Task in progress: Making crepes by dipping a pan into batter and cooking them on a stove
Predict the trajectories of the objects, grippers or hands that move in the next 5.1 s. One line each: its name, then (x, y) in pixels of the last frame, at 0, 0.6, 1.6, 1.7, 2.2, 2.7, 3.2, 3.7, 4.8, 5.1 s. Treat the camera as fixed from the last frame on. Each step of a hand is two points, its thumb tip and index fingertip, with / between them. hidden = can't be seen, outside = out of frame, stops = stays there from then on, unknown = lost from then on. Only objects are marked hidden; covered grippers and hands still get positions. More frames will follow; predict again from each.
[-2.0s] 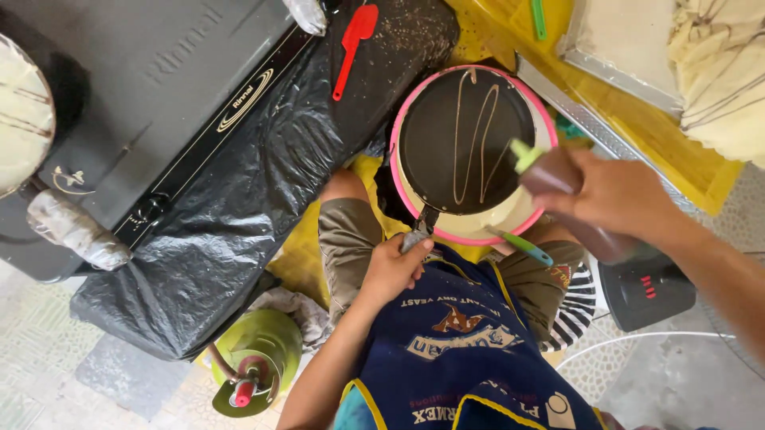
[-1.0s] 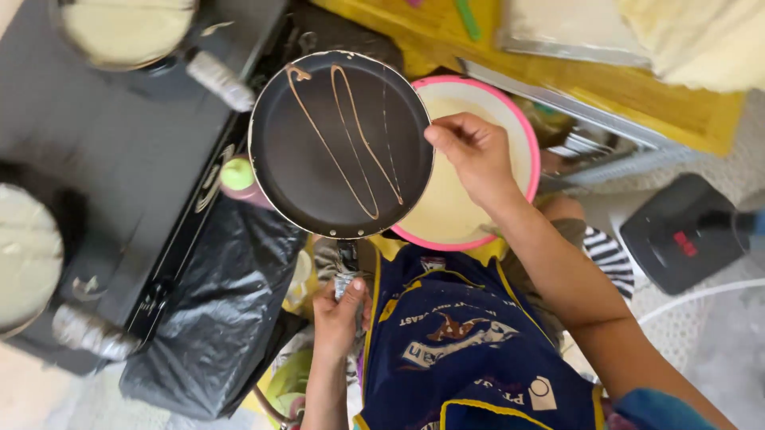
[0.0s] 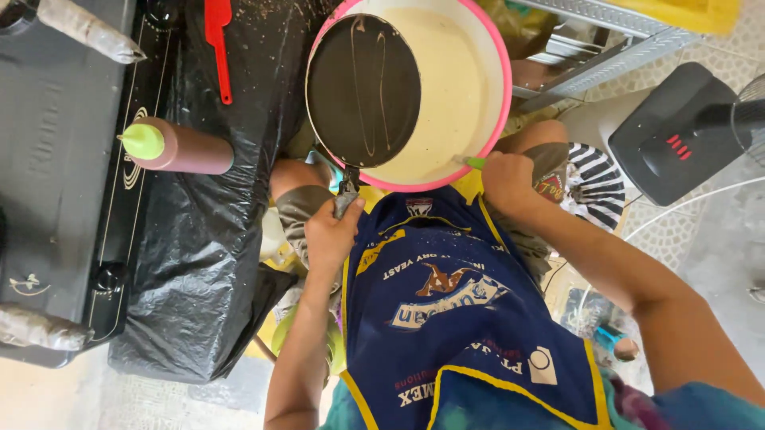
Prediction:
black crepe pan with wrapped handle: (362, 92) (384, 88) (372, 58) (372, 46) (428, 92) (441, 80) (411, 72) (394, 78) (429, 76) (397, 63)
ladle with green handle: (469, 161) (521, 96) (438, 59) (450, 73) (476, 73) (481, 79) (518, 76) (501, 104) (472, 168) (492, 171)
left hand: (361, 201)/(351, 221) (340, 174)/(315, 187) (377, 172)/(384, 188) (387, 163)/(393, 180) (400, 164)/(394, 187) (412, 182)/(409, 200) (394, 175)/(392, 196) (354, 174)/(325, 190) (355, 171)/(336, 180) (369, 171)/(366, 193)
right hand: (486, 170)/(494, 160) (610, 113)/(601, 90) (546, 119)/(533, 82) (557, 131)/(543, 99) (541, 132)/(546, 104) (557, 139)/(565, 110) (605, 150)/(608, 115) (565, 159)/(561, 128) (452, 180)/(461, 146) (163, 48)/(175, 26)

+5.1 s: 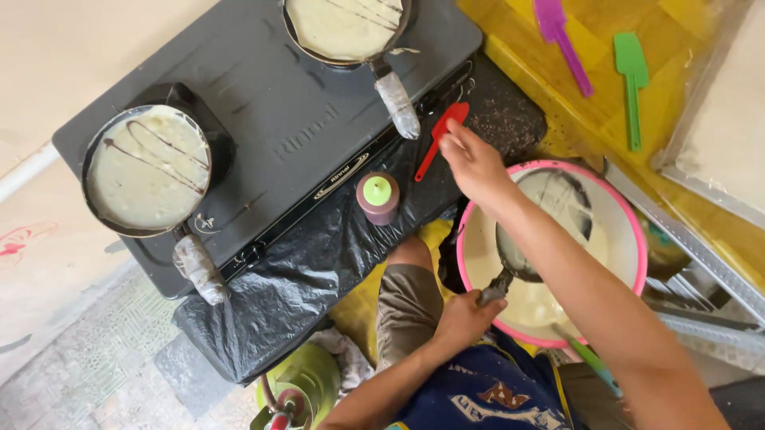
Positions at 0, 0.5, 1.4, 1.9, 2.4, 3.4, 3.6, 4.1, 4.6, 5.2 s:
black crepe pan with wrapped handle: (547, 220) (420, 32) (316, 28) stops
black crepe pan with wrapped handle: (347, 21) outside outside outside (412, 121) (562, 284) (568, 282) (389, 189) (366, 202) (563, 253)
chocolate squeeze bottle with green cap: (378, 198) (378, 198) (378, 198) (378, 198) (448, 234) (633, 326) (666, 331) (539, 221) (458, 210) (381, 200)
left hand: (501, 300)/(483, 313) (453, 119)/(458, 135) (453, 215)/(484, 230) (484, 257)/(498, 265) (533, 297)/(509, 252) (510, 359)/(490, 370) (513, 358)/(495, 368) (407, 327)/(400, 348) (394, 341)/(384, 366) (499, 350)/(478, 360)
right hand: (446, 145)/(450, 129) (507, 55)/(474, 53) outside outside (511, 243)/(487, 255) (600, 345)/(622, 294) (624, 342)/(657, 294) (515, 229)/(547, 184) (485, 201)/(470, 186) outside/(706, 421)

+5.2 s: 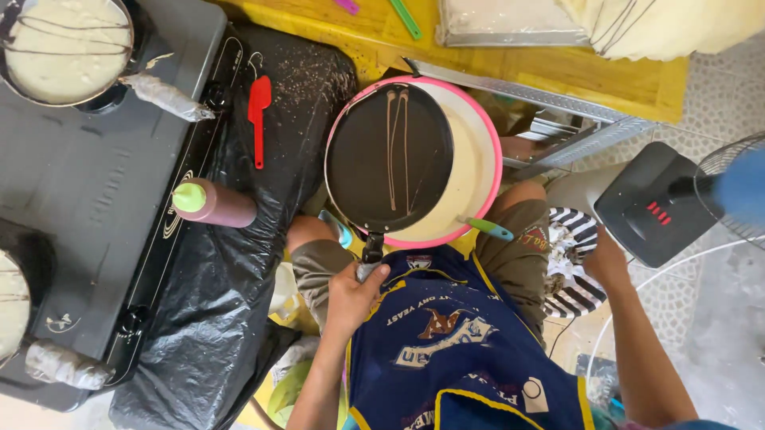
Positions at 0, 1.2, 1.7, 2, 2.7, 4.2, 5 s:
black crepe pan with wrapped handle: (390, 158) (378, 164) (369, 144) (359, 148) (426, 166) (388, 150) (412, 175)
ladle with green handle: (485, 227) (508, 173) (444, 157) (436, 133) (465, 157) (493, 151) (459, 239)
left hand: (385, 267)/(372, 286) (354, 232)/(330, 244) (362, 207)/(359, 227) (352, 216)/(363, 238) (409, 217)/(407, 238) (368, 242)/(347, 251) (380, 240)/(367, 247)
right hand: (590, 248)/(596, 222) (577, 189)/(566, 173) (514, 192)/(505, 162) (506, 175)/(500, 147) (521, 206)/(521, 179) (545, 212)/(548, 181) (468, 248)/(471, 231)

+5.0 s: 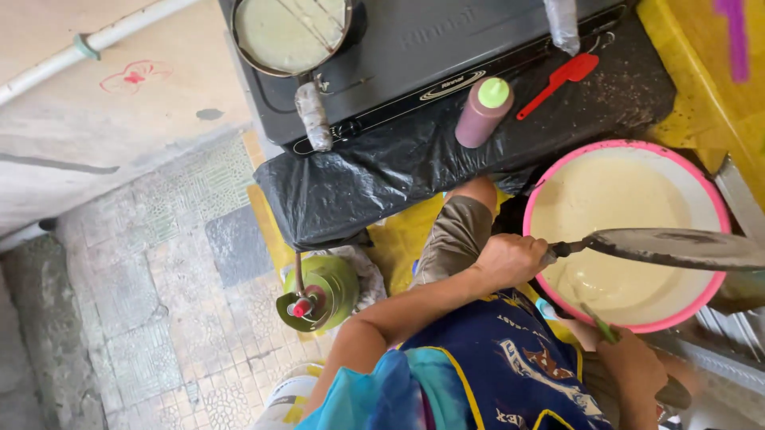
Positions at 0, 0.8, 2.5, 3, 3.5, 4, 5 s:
black crepe pan with wrapped handle: (675, 248) (637, 190) hidden (286, 26) stops
black crepe pan with wrapped handle: (290, 29) (298, 22) outside outside (297, 101) (547, 195) (410, 74)
chocolate squeeze bottle with green cap: (483, 112) (483, 112) (483, 112) (483, 112) (483, 112) (601, 248) (542, 140)
ladle with green handle: (598, 322) hidden (607, 339) stops
left hand: (554, 258)/(535, 252) (491, 186)/(483, 196) unknown
right hand: (602, 337)/(611, 327) (301, 95)/(310, 114) outside outside (466, 149)/(533, 104) (573, 271)/(599, 220) (510, 165)/(559, 121)

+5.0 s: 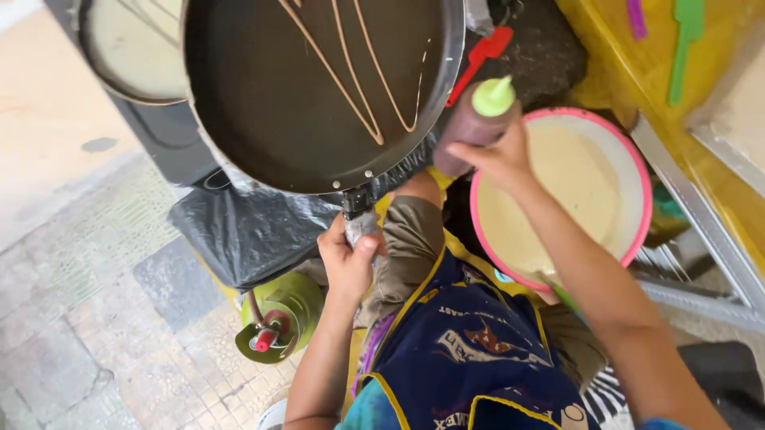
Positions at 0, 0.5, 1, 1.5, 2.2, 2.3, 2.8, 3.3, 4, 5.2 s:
black crepe pan with wrapped handle: (323, 72) (461, 93) (595, 108) (732, 103) (673, 109) (628, 118) (563, 138) (547, 165) (580, 171) (610, 182)
chocolate squeeze bottle with green cap: (476, 124) (385, 119) stops
ladle with green handle: (564, 299) (564, 299) (564, 299) (564, 299) (564, 299) (564, 299) (565, 282) (566, 269) (659, 260) (637, 226)
left hand: (378, 237)/(378, 225) (409, 260)/(416, 226) (236, 334)/(223, 347) (265, 329)/(259, 342) (296, 322)/(291, 323) (337, 274)/(325, 264) (526, 286)/(520, 258) (492, 242)/(473, 250) (509, 216)/(479, 226) (549, 224)/(539, 248)
right hand: (449, 154)/(489, 101) (419, 247)/(415, 221) (590, 247)/(577, 220) (676, 251)/(659, 224) (666, 257)/(601, 258) (647, 265)/(577, 273) (561, 252)/(561, 255) (574, 288)/(581, 290) (724, 331)/(712, 309) (669, 306)/(685, 280)

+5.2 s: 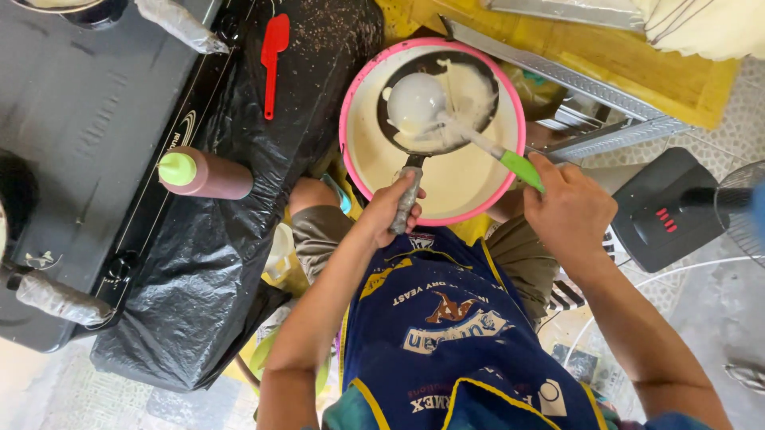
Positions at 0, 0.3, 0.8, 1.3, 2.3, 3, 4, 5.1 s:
black crepe pan with wrapped handle: (60, 6) (60, 6) (60, 6) (60, 6) (60, 6) (60, 6) outside outside
black crepe pan with wrapped handle: (438, 104) (451, 128) (460, 125) (476, 107) (445, 113) (381, 117) outside outside
ladle with green handle: (469, 134) (495, 125) (525, 98) (471, 131) (499, 183) (475, 215) (494, 217) (494, 217)
left hand: (412, 172)/(422, 195) (423, 189)/(417, 210) (430, 214)/(437, 226) (436, 209)/(439, 225) (375, 190)/(353, 183) (381, 209)/(379, 224) (153, 2)/(177, 14) (333, 158)/(360, 167)
right hand: (539, 185)/(536, 155) (542, 177)/(547, 149) (580, 180)/(588, 141) (548, 190)/(542, 154) (548, 218)/(534, 194) (475, 225)/(482, 204) outside (707, 6)/outside

